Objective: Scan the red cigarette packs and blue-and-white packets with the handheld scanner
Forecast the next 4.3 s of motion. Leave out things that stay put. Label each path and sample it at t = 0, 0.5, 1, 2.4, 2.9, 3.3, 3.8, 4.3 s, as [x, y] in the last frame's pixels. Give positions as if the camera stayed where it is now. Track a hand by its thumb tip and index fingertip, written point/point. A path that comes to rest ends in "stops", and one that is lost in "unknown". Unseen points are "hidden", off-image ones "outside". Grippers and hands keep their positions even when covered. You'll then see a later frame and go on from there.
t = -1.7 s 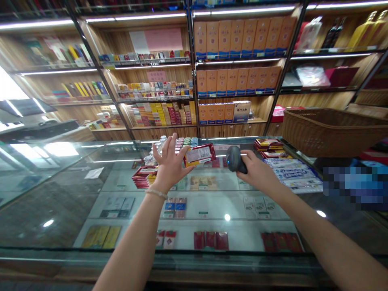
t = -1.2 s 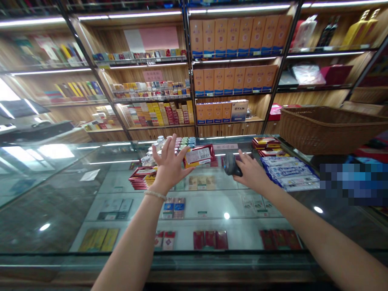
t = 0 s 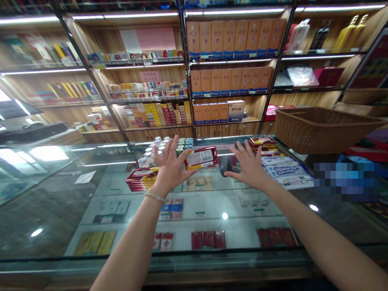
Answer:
red and yellow flat packet: [201, 158] [212, 167] [214, 168] [212, 170] [216, 176] [214, 167] [217, 164] [214, 163]
left hand: [196, 169]/[190, 152] [204, 177]/[202, 159] [205, 176]/[204, 155] [210, 178]/[209, 160] [212, 182]/[215, 162] [210, 177]/[202, 148] [206, 178]/[204, 151] [200, 174]/[200, 154]
right hand: [225, 172]/[229, 149] [224, 175]/[223, 156] [222, 179]/[222, 159] [221, 183]/[219, 152] [217, 180]/[216, 162] [223, 173]/[225, 157] stops

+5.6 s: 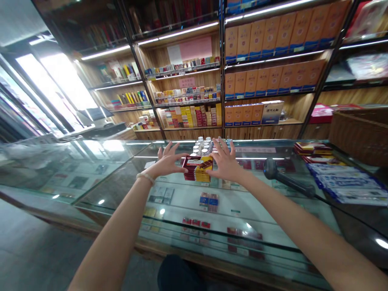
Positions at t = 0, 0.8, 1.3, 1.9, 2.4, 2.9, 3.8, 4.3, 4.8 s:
left hand: [188, 171]/[188, 156] [188, 173]/[189, 159] [188, 174]/[189, 158] [187, 173]/[187, 160] [187, 173]/[184, 151] [206, 158]/[202, 139] [253, 161]/[247, 146] [252, 163]/[250, 149] [255, 164]/[253, 150]
right hand: [206, 170]/[210, 158] [203, 171]/[209, 162] [204, 172]/[208, 162] [205, 174]/[208, 158] [206, 176]/[206, 157] [224, 167]/[222, 148] [276, 169]/[277, 150] [291, 167]/[291, 149] [297, 167]/[296, 152]

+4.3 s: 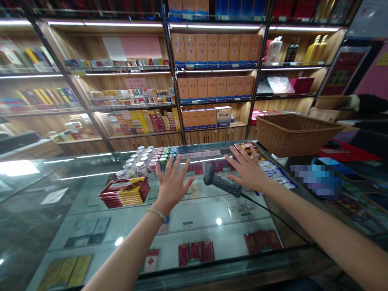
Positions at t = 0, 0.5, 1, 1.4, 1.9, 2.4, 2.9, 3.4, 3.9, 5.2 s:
red and yellow flat packet: [247, 147] [247, 147] [247, 147] [247, 147] [247, 147] [247, 147] [246, 145] [242, 144] [215, 142] [193, 164]
left hand: [192, 176]/[189, 161] [195, 177]/[193, 162] [217, 152]/[214, 138] [237, 150]/[230, 136] [246, 154]/[237, 151] [250, 157]/[240, 158] [249, 156]/[239, 154] [241, 153]/[229, 147] [208, 156]/[199, 144] [179, 175]/[176, 164]
right hand: [226, 175]/[225, 157] [231, 173]/[231, 159] [243, 165]/[242, 151] [252, 157]/[252, 145] [255, 156]/[259, 153] [254, 157]/[259, 155] [254, 155]/[259, 154] [254, 147]/[255, 142] [227, 148]/[229, 143] [206, 172]/[208, 164]

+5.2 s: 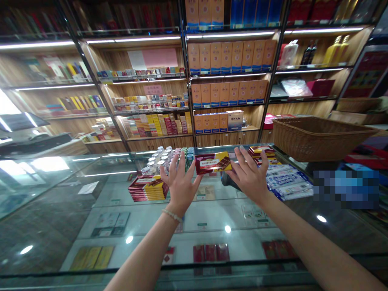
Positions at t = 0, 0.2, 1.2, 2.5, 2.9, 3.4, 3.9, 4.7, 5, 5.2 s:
red and yellow flat packet: [213, 162] [213, 163] [214, 164] [213, 170] [208, 175] [211, 177] [214, 176] [217, 174] [214, 171] [208, 170]
left hand: [200, 172]/[196, 162] [206, 175]/[197, 162] [206, 173]/[196, 161] [213, 184]/[207, 167] [214, 186]/[208, 169] [215, 189]/[211, 169] [215, 189]/[209, 163] [206, 186]/[207, 166] [205, 183]/[204, 166] [201, 181]/[199, 164]
right hand: [226, 170]/[228, 163] [226, 171]/[227, 163] [230, 163]/[231, 168] [223, 183]/[216, 168] [216, 194]/[206, 177] [221, 190]/[217, 168] [223, 183]/[223, 167] [225, 179]/[226, 165] [225, 181]/[223, 158] [225, 186]/[230, 156]

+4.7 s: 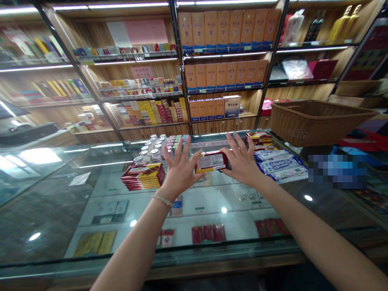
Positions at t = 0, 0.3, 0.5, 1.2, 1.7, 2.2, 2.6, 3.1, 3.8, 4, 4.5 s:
dark gray handheld barcode scanner: [229, 165] [229, 165] [229, 165] [228, 164] [227, 164] [228, 155] [219, 162] [215, 165] [216, 165] [216, 165] [221, 160]
red and yellow flat packet: [212, 162] [209, 159] [203, 158] [199, 158] [200, 158] [196, 155] [190, 150] [188, 150] [189, 151] [189, 151] hidden
left hand: [201, 174]/[201, 154] [200, 171]/[198, 153] [196, 169]/[193, 152] [192, 168]/[189, 152] [194, 169]/[190, 153] [191, 167]/[186, 151] [185, 163]/[178, 146] stops
right hand: [220, 166]/[221, 152] [220, 168]/[218, 145] [220, 173]/[225, 143] [225, 175]/[230, 158] [228, 173]/[231, 165] [229, 164]/[232, 157] [220, 173]/[219, 165] [217, 178]/[215, 171] [218, 178]/[216, 171] [218, 178]/[216, 170] [224, 170]/[225, 160]

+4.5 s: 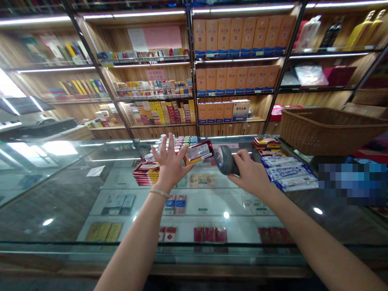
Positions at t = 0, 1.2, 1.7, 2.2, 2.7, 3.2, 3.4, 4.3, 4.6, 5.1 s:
dark gray handheld barcode scanner: [228, 162] [239, 163] [238, 165] [235, 168] stops
red and yellow flat packet: hidden [205, 158] [206, 158] [210, 160] [216, 165] [215, 169] [216, 170] [224, 175] [220, 173] [218, 165]
right hand: [230, 173]/[232, 163] [240, 171]/[243, 164] [238, 174]/[242, 165] [227, 170]/[230, 149] [228, 172]/[228, 155] [226, 177]/[224, 160] [224, 178]/[223, 162] [222, 182]/[219, 162] [221, 181]/[221, 163] [229, 172]/[231, 157]

